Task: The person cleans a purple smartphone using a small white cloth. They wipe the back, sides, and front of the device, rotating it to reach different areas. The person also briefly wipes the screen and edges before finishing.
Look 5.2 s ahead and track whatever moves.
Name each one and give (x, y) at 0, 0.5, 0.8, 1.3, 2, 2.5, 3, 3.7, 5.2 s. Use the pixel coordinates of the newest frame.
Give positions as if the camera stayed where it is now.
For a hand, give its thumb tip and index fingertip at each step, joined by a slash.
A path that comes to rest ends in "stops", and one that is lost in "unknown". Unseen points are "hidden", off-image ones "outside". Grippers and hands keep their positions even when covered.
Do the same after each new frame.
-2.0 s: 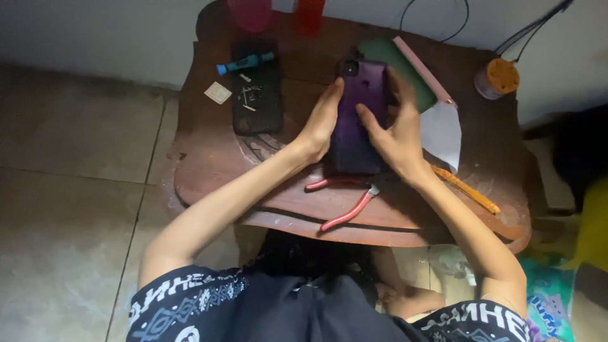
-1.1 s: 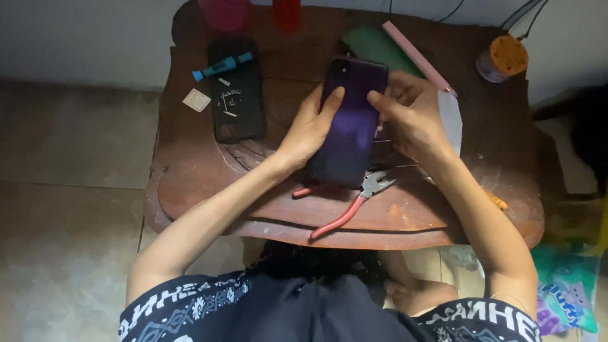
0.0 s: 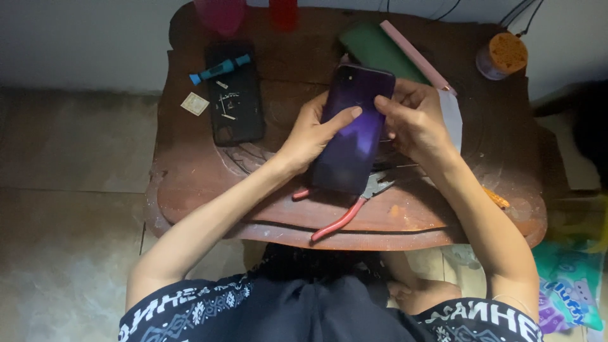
purple smartphone: (353, 129) (355, 131) (360, 124) (359, 126) (359, 131) (359, 138) (359, 143) (360, 149) (365, 156)
left hand: (362, 109)/(359, 100) (363, 106)/(360, 100) (368, 117)/(361, 132) (363, 118)/(357, 134) (367, 127)/(358, 138) (369, 135)/(357, 147) (371, 140)/(358, 150) (376, 147)/(360, 158) (363, 121)/(353, 144)
right hand: (374, 99)/(377, 94) (383, 92)/(379, 100) (387, 79)/(385, 94) (396, 74)/(388, 98) (390, 73)/(382, 95) (385, 83)/(384, 103) (376, 85)/(376, 102) (381, 87)/(380, 102) (382, 86)/(389, 110)

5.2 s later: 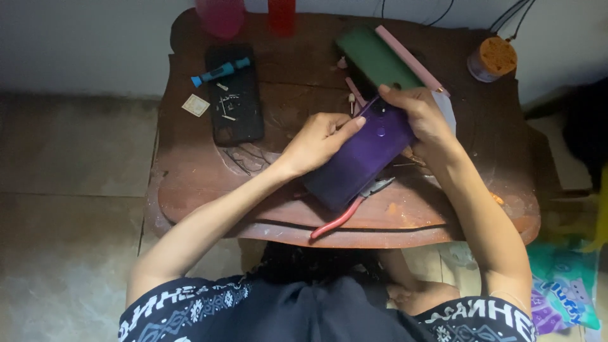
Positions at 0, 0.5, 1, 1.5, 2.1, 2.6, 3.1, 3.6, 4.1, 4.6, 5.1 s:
purple smartphone: (361, 155) (349, 130) (347, 126) (347, 123) (345, 120) (342, 113) (331, 92) (337, 100) (334, 102) (340, 105) (340, 104)
left hand: (359, 121)/(350, 144) (343, 95)/(338, 122) (336, 89)/(332, 118) (335, 89)/(331, 118) (329, 86)/(327, 117) (321, 81)/(325, 111) (309, 64)/(298, 95) (314, 69)/(299, 98) (321, 77)/(334, 103) (331, 89)/(341, 112) (332, 92)/(343, 116)
right hand: (377, 87)/(384, 110) (385, 79)/(381, 91) (379, 72)/(376, 84) (377, 75)/(375, 93) (358, 96)/(364, 120) (359, 104)/(368, 122) (390, 76)/(382, 77) (355, 114)/(359, 108) (361, 118)/(363, 83) (411, 67)/(422, 63) (407, 74)/(409, 74)

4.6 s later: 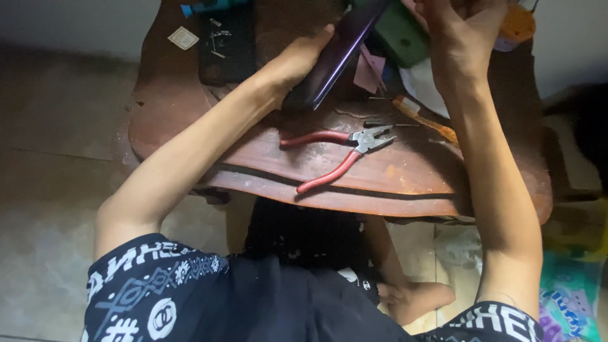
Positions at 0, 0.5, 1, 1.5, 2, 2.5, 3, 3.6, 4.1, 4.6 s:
purple smartphone: (340, 49) (341, 48) (343, 58) (339, 65) (335, 73) (337, 71) (337, 77) (336, 82) stops
small white tool with metal pin: hidden hidden outside outside outside outside (417, 9) (414, 8) (408, 7) (407, 11)
left hand: (332, 27)/(341, 59) (333, 29)/(343, 66) (337, 34)/(341, 77) (336, 42)/(338, 81) (338, 48)/(331, 93) (339, 49)/(333, 83) (341, 51)/(333, 86) (343, 55)/(333, 92) stops
right hand: outside outside outside outside outside outside (412, 5)/outside (407, 3)/outside (406, 0)/(415, 0) (402, 6)/(413, 6)

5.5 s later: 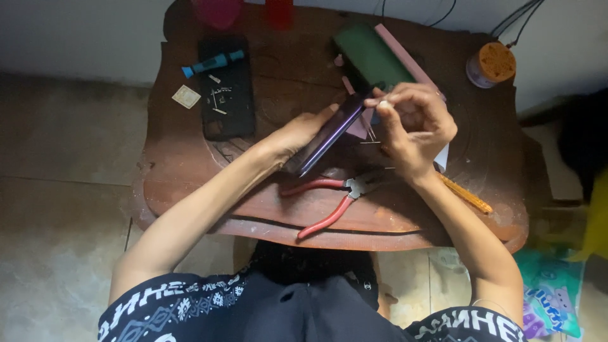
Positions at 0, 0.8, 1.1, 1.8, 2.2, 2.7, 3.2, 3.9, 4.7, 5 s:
small white tool with metal pin: (384, 105) (384, 102) (382, 103) (379, 107) (374, 114) (374, 112) (368, 121) (365, 125) (357, 136) (350, 147)
right hand: (376, 104)/(388, 97) (380, 101)/(389, 96) (380, 100)/(390, 96) (376, 105)/(386, 98) (370, 113)/(381, 108) (369, 113)/(380, 106) (363, 122)/(374, 117) (360, 126)/(369, 121) (350, 137)/(362, 132) (344, 147)/(354, 142)

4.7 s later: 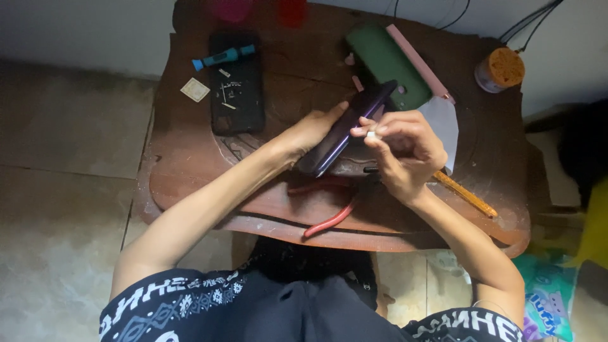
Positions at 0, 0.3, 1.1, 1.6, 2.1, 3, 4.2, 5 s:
purple smartphone: (348, 128) (346, 128) (349, 128) (349, 128) (350, 128) (354, 102) (356, 106) (359, 104)
small white tool with metal pin: (371, 135) (363, 145) (355, 156) (351, 161) (346, 170) (400, 137) (397, 135) (373, 152)
left hand: (348, 102)/(341, 139) (347, 102)/(346, 142) (350, 105)/(344, 138) (347, 105)/(342, 140) (347, 106)/(340, 139) (351, 100)/(360, 103) stops
right hand: (364, 136)/(376, 131) (357, 145)/(367, 141) (347, 157)/(358, 151) (348, 164)/(357, 157) (345, 174)/(353, 168) (393, 134)/(410, 135) (386, 130)/(402, 136) (363, 146)/(373, 150)

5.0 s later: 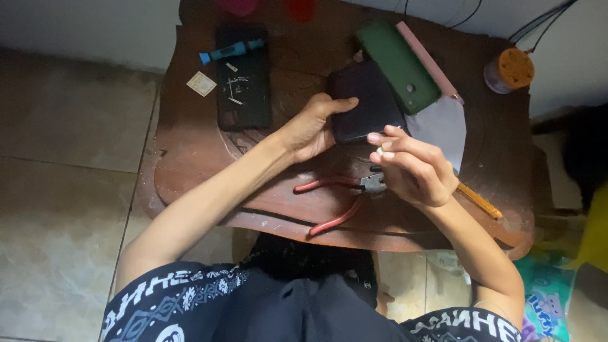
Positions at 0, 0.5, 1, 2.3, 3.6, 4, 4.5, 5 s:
purple smartphone: (366, 103) (367, 103) (366, 104) (356, 99) (339, 91) (337, 92) (345, 91) (346, 90)
small white tool with metal pin: (381, 152) (368, 159) (364, 164) hidden hidden (359, 151) (348, 160) (357, 163)
left hand: (360, 101)/(368, 105) (360, 103)/(367, 107) (361, 104)/(367, 111) (359, 98)/(351, 85) (336, 85)/(343, 89) (339, 80)/(340, 87) (358, 95)/(340, 90) (361, 103)/(338, 90)
right hand: (372, 146)/(381, 149) (366, 161)/(370, 158) (360, 165)/(364, 162) (371, 162)/(367, 130) (367, 142)/(370, 119) (361, 162)/(355, 152) (363, 186)/(347, 172) (367, 188)/(356, 172)

